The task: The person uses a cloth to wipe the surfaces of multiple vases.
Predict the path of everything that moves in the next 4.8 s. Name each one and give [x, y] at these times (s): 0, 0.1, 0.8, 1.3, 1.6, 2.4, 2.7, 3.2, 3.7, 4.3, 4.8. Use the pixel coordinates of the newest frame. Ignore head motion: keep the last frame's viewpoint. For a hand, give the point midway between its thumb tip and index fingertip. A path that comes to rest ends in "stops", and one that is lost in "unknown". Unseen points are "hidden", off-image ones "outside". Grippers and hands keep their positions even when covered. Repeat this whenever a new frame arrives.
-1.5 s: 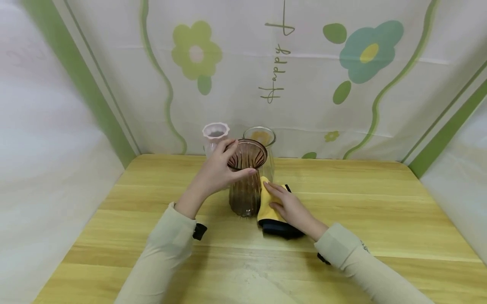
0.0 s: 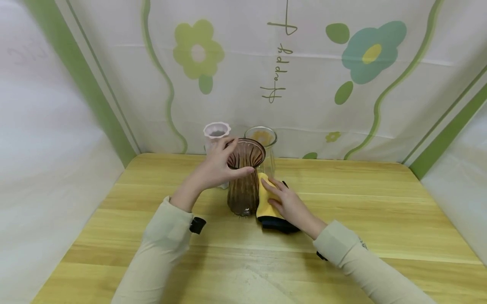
yellow and black cloth: [272, 205] [273, 208] [265, 195] [268, 202] [274, 210] [262, 195] [266, 199] [274, 210] [263, 197] [268, 204] [269, 206]
right hand: [264, 192] [265, 195] [261, 178] [263, 188] [265, 197] [259, 177] [260, 184] [264, 197] [259, 179] [262, 189] [263, 190]

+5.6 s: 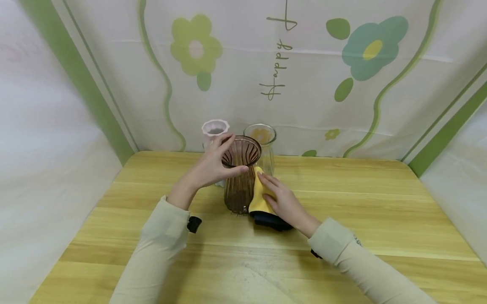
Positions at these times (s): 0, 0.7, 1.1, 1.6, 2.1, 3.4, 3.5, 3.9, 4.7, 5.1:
yellow and black cloth: [265, 200] [264, 197] [259, 192] [266, 202] [263, 198] [263, 203] [261, 199] [257, 193] [261, 199] [257, 191]
right hand: [260, 185] [259, 182] [256, 175] [260, 188] [258, 182] [258, 186] [256, 183] [254, 176] [257, 183] [255, 172]

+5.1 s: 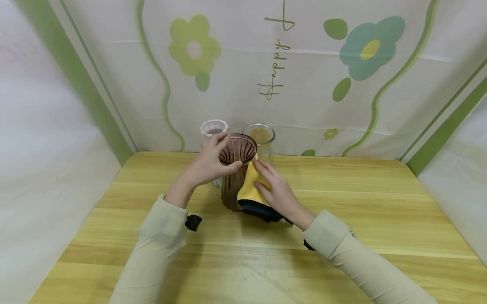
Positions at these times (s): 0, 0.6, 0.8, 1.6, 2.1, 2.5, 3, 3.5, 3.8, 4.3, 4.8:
yellow and black cloth: [256, 191] [265, 204] [263, 202] [262, 199] [263, 200] [257, 190] [265, 202] [262, 198] [257, 188] [263, 200] [259, 195]
right hand: [254, 172] [258, 189] [258, 186] [257, 183] [258, 185] [255, 173] [259, 187] [257, 183] [255, 171] [258, 184] [256, 180]

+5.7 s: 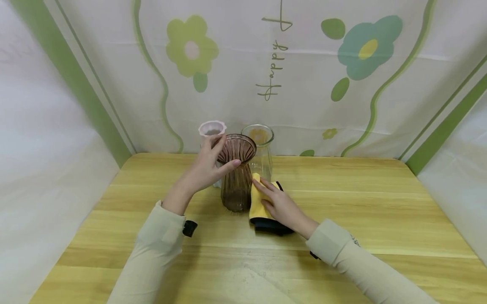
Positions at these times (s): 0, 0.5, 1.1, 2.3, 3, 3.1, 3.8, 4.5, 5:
yellow and black cloth: [266, 206] [256, 193] [264, 206] [262, 202] [259, 198] [257, 193] [258, 201] [254, 193] [262, 202]
right hand: [257, 192] [254, 176] [257, 192] [256, 186] [255, 182] [255, 177] [254, 187] [252, 177] [256, 188]

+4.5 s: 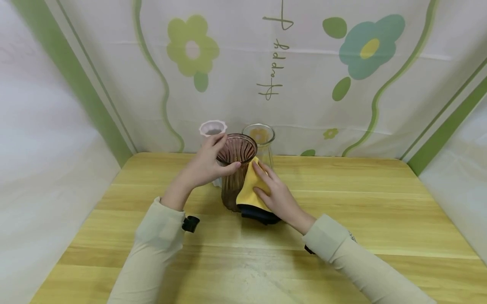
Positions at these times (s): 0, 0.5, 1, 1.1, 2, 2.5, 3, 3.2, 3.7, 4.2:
yellow and black cloth: [254, 193] [262, 202] [259, 196] [256, 191] [264, 203] [256, 192] [266, 205] [264, 202] [258, 191] [267, 201]
right hand: [253, 177] [256, 188] [255, 181] [254, 177] [258, 189] [255, 176] [259, 191] [258, 188] [257, 174] [261, 187]

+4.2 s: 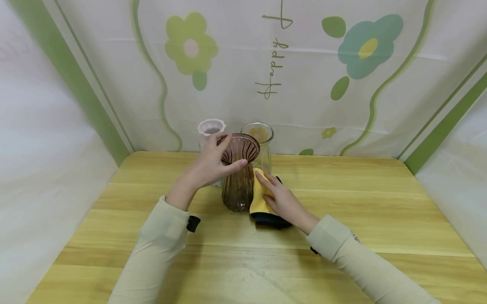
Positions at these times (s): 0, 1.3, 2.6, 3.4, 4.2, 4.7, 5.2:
yellow and black cloth: [266, 200] [267, 202] [264, 202] [259, 193] [255, 188] [257, 191] [263, 197]
right hand: [259, 185] [259, 188] [256, 188] [253, 178] [254, 171] [253, 176] [256, 184]

